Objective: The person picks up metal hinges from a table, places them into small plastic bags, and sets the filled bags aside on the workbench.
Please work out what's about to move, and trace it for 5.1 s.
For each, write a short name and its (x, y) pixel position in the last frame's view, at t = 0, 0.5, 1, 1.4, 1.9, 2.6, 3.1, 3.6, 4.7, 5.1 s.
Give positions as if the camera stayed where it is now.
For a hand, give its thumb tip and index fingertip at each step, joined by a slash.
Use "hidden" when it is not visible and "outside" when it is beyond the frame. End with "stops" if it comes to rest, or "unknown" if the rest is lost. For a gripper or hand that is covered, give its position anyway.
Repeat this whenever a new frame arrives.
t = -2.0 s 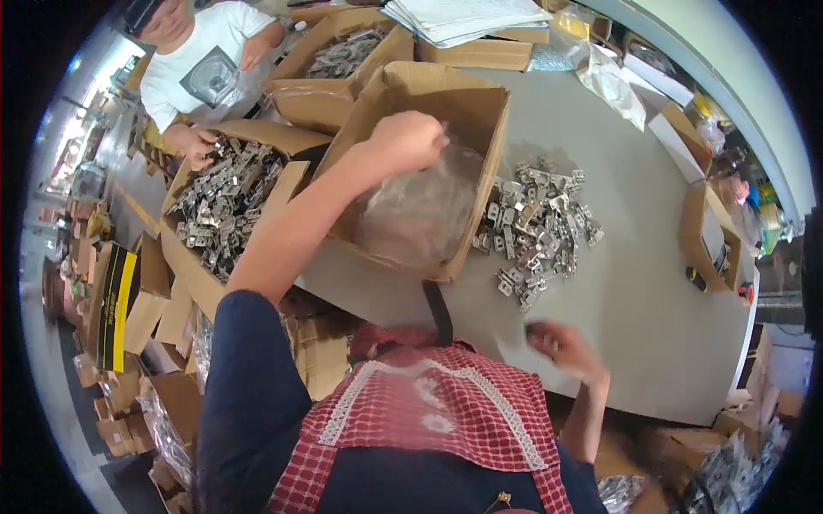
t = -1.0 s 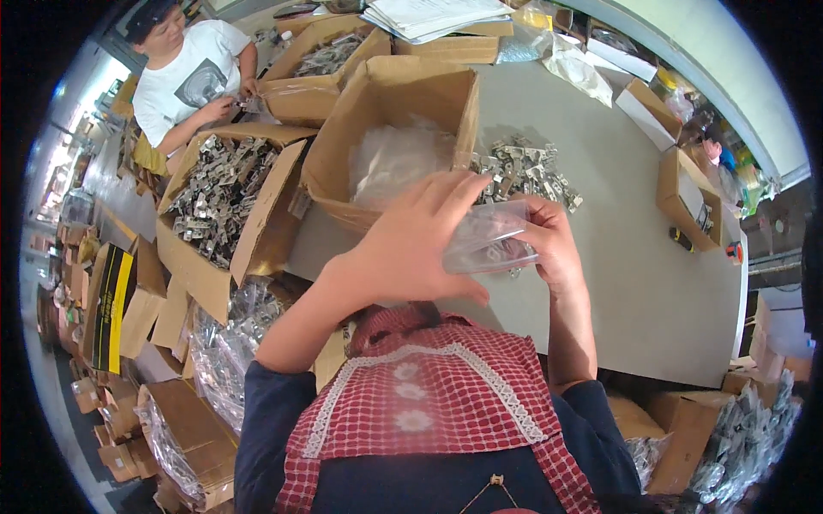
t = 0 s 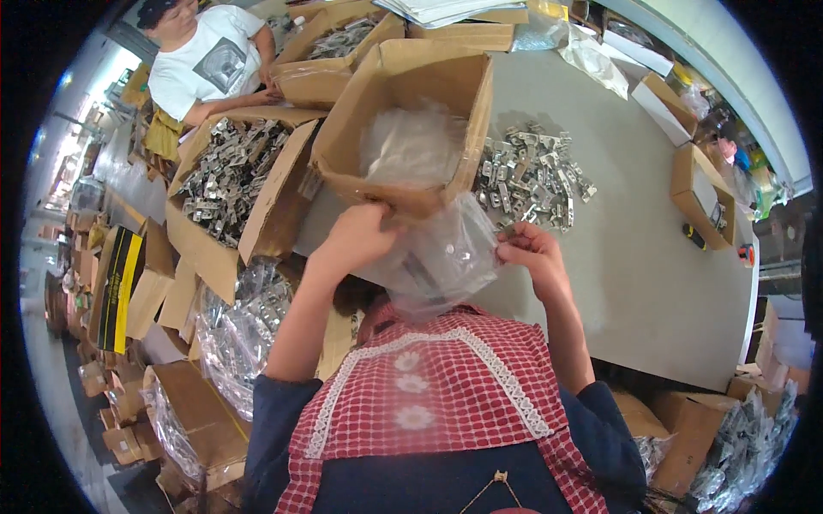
clear plastic zip bag: (444, 257) (453, 265) (443, 230) (440, 223) (384, 245) (395, 253) (400, 272) (414, 254) (403, 239) (423, 242)
open cardboard box of empty plastic bags: (405, 128) (423, 97) (422, 106) stops
metal hinge: hidden hidden hidden hidden hidden hidden hidden (517, 244) (528, 272) (532, 263)
left hand: (396, 231)/(389, 215) (421, 113)/(417, 149) (444, 226)/(441, 204) (428, 222)/(429, 215) (428, 244)/(432, 233) (427, 267)/(420, 273) (411, 283)/(409, 289) (404, 266)/(395, 256) (393, 248)/(387, 242) (405, 251)/(400, 237)
right hand: (505, 247)/(499, 235) (486, 267)/(474, 253) (466, 236)/(466, 226) (465, 230)/(470, 221) (450, 259)/(451, 254) (431, 267)/(437, 267) (419, 285)/(422, 290) (430, 248)/(432, 236) (540, 276)/(561, 266) (543, 287)/(549, 271)

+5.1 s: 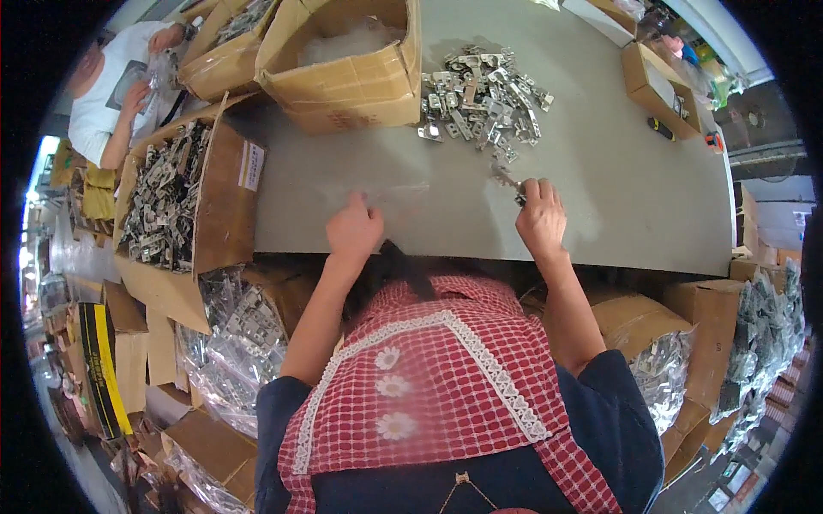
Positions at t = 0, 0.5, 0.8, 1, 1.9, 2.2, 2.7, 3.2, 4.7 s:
clear plastic zip bag: (386, 195) (353, 177) (357, 173) (387, 202) (344, 195) (346, 191) (329, 197) (328, 191) (339, 202)
metal hinge: (511, 182) (498, 188) (433, 214) (417, 226) (348, 198) (346, 194) (324, 198) (326, 199) (320, 204)
metal hinge: hidden hidden hidden hidden hidden (504, 151) (450, 197) (417, 205) (362, 215)
left hand: (369, 212)/(360, 199) (364, 207)/(359, 193) (375, 219)/(370, 205) (386, 222)/(378, 201) (369, 229)/(358, 204) (364, 234)/(358, 209) (340, 238)/(323, 225) (344, 237)/(331, 236) (361, 248)/(349, 245)
right hand: (527, 206)/(528, 188) (510, 208)/(520, 192) (465, 215)/(468, 223) (439, 222)/(442, 227) (451, 175)/(441, 164) (487, 161)/(506, 152) (487, 199)/(473, 168) (434, 206)/(431, 185) (381, 244)/(361, 236)

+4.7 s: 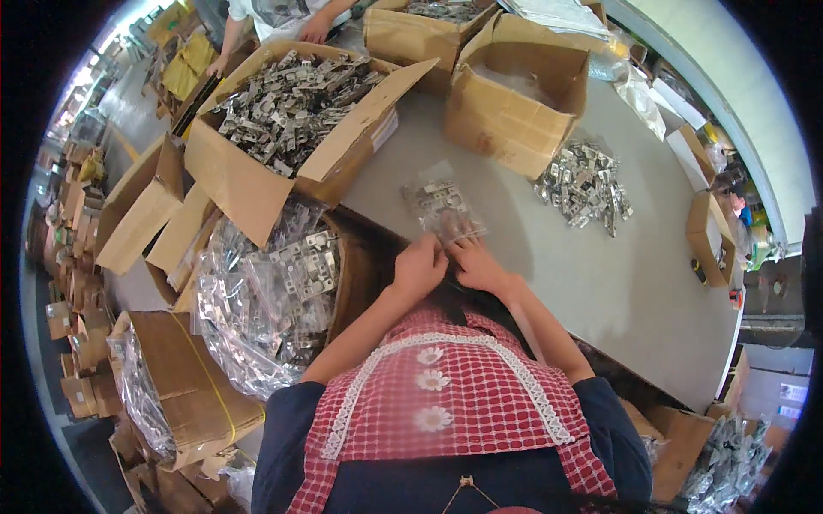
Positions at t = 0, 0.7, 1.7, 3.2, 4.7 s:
clear plastic zip bag: (444, 206) (436, 208) (446, 208) (446, 208) (178, 327)
metal hinge: hidden (546, 192) (462, 217) hidden hidden
left hand: (441, 253)/(433, 245) (434, 250)/(426, 242) (451, 257)/(443, 253) (454, 244)/(454, 248) (160, 357)/(170, 333)
right hand: (458, 260)/(446, 244) (550, 195)/(559, 196) (465, 241)/(466, 249) (477, 236)/(476, 244) (506, 67)/(508, 66)

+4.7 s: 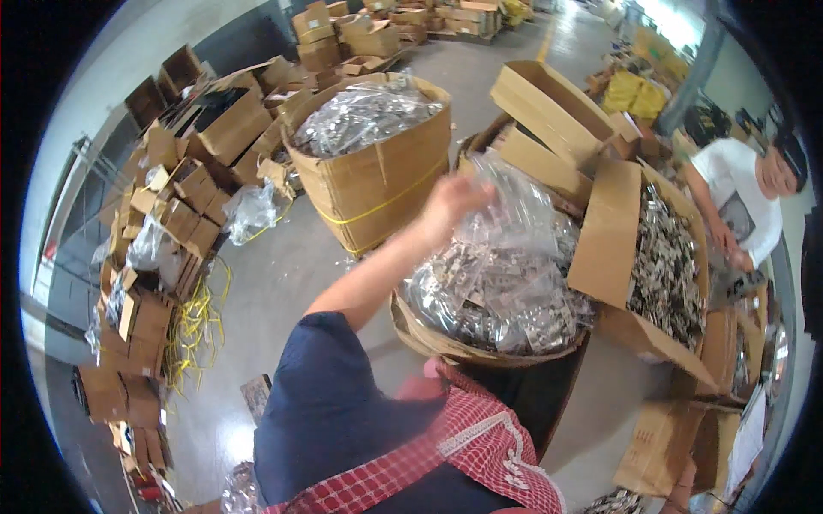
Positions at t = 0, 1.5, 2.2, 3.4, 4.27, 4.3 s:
clear plastic zip bag: (512, 206) (549, 315) stops
clear plastic zip bag: hidden (644, 480) (621, 463) (598, 431) stops
left hand: (486, 184)/(500, 191) (620, 450)/(641, 428) (609, 470)/(611, 456) (584, 438)/(584, 432) (573, 423)/(588, 424) (572, 424)/(588, 425)
right hand: (697, 429)/(697, 429) (672, 483)/(660, 482) (595, 474)/(591, 472) (592, 475)/(603, 475) outside outside

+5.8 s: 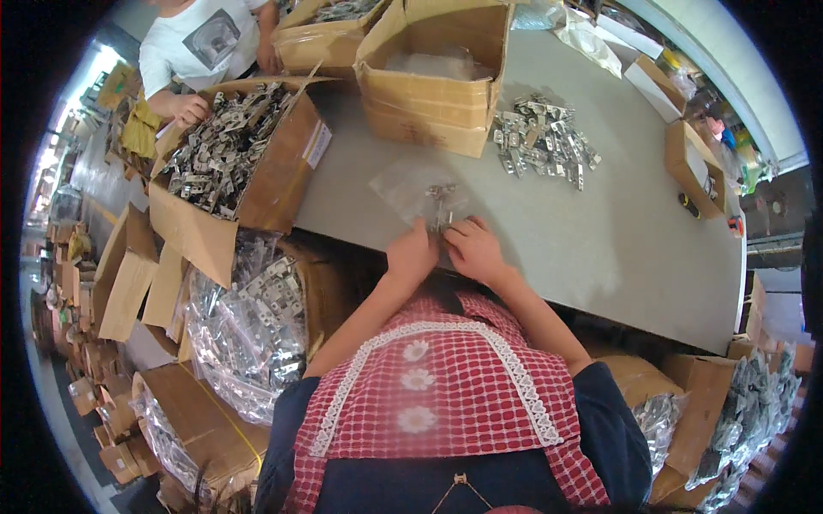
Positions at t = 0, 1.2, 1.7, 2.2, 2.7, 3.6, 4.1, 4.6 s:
clear plastic zip bag: (414, 195) (416, 201) (417, 201) (418, 206) (413, 198) (400, 192) (398, 191) (408, 195)
metal hinge: (441, 206) (404, 196) (404, 195) (404, 194) (400, 197) (385, 180) hidden hidden
metal hinge: hidden (509, 171) (521, 192) (459, 255) (420, 207) hidden hidden hidden
metal hinge: hidden hidden (493, 174) (493, 174) (493, 174) (493, 174) (431, 248) (412, 216)
left hand: (432, 237)/(422, 229) (409, 240)/(400, 235) (411, 237)/(401, 236) (407, 242)/(397, 239) (416, 242)/(407, 239) (411, 237)/(400, 235) (400, 237)/(390, 236) (418, 245)/(408, 242)
right hand: (452, 247)/(447, 236) (511, 180)/(524, 179) (511, 206)/(533, 210) (481, 257)/(484, 260) (430, 234)/(421, 219) (485, 211)/(478, 195) (460, 264)/(469, 252) (433, 249)/(433, 241)

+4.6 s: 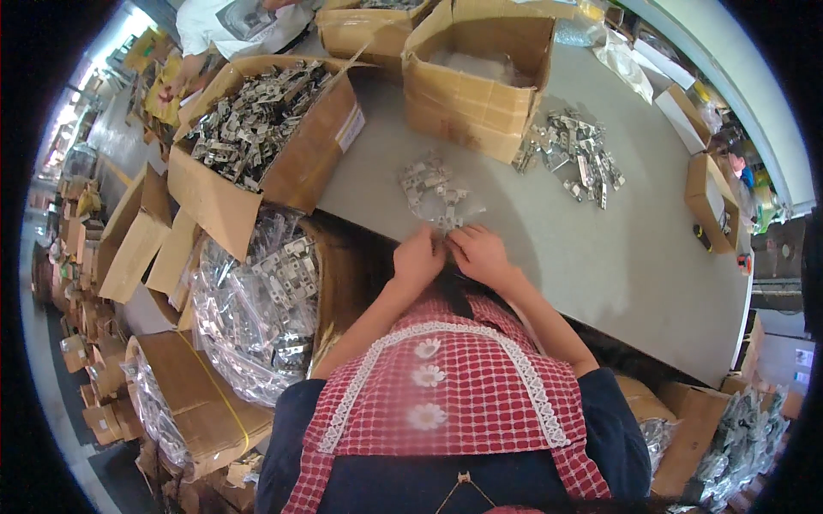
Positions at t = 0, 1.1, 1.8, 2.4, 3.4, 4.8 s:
clear plastic zip bag: (437, 190) (438, 191) (439, 198) (440, 203) (451, 212) (460, 216)
left hand: (441, 242)/(431, 237) (440, 234)/(443, 240) (438, 240)/(439, 249) (436, 244)/(431, 252) (439, 251)/(434, 256) (479, 249)/(484, 229)
right hand: (456, 247)/(456, 240) (457, 235)/(446, 244) (449, 238)/(446, 243) (472, 231)/(476, 234) (499, 243)/(506, 246) (500, 266)/(498, 273)

